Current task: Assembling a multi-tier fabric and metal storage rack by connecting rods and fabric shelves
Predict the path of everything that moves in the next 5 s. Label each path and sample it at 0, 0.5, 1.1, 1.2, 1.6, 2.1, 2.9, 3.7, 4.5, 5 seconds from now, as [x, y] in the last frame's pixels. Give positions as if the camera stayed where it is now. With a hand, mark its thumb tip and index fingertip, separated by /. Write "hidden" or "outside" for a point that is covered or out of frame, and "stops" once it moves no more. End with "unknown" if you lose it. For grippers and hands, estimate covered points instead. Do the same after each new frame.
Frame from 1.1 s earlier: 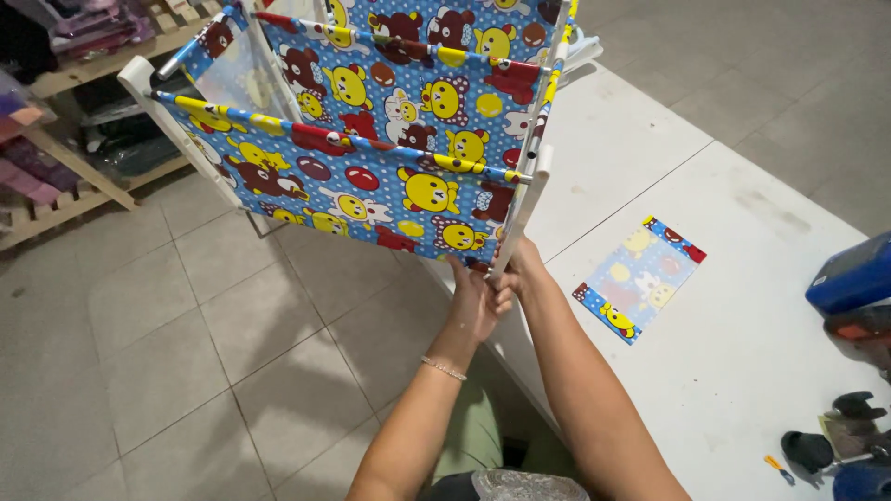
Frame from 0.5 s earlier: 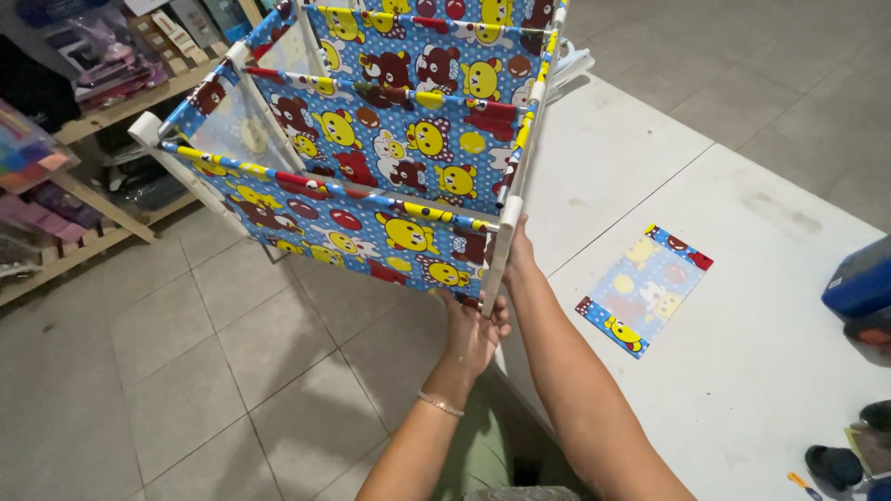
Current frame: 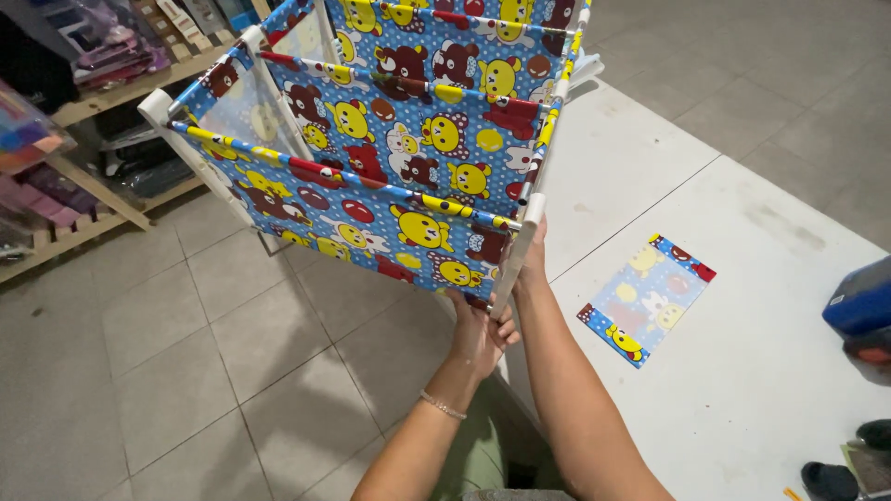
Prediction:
multi-tier cartoon fabric rack: [425, 97] [425, 100] [428, 113] [430, 111] [432, 94] [470, 56] [475, 163] stops
cartoon fabric shelf panel with rods: [355, 216] [354, 209] [334, 243] [332, 267] [228, 346] [276, 303] [475, 278] [546, 485] [535, 484] [572, 476]
white plastic connector bar: [517, 257] [519, 248] [451, 332] [439, 379] [463, 457] [446, 414] [450, 432] [384, 461] [381, 436] [379, 418]
left hand: [442, 289]/[495, 302] [446, 284]/[494, 294] [486, 336]/[481, 349] [480, 351]/[477, 366] [450, 391]/[465, 389] [436, 391]/[443, 394] [383, 383]/[391, 401] [384, 441]/[354, 435] [326, 408]/[331, 412] [364, 428]/[375, 392]
right hand: [535, 210]/[533, 204] [541, 208]/[524, 214] [545, 208]/[527, 213] [545, 211]/[526, 215] [533, 195]/[522, 201] [513, 173]/[511, 178] [663, 400]/[605, 361] outside/[810, 498] outside outside

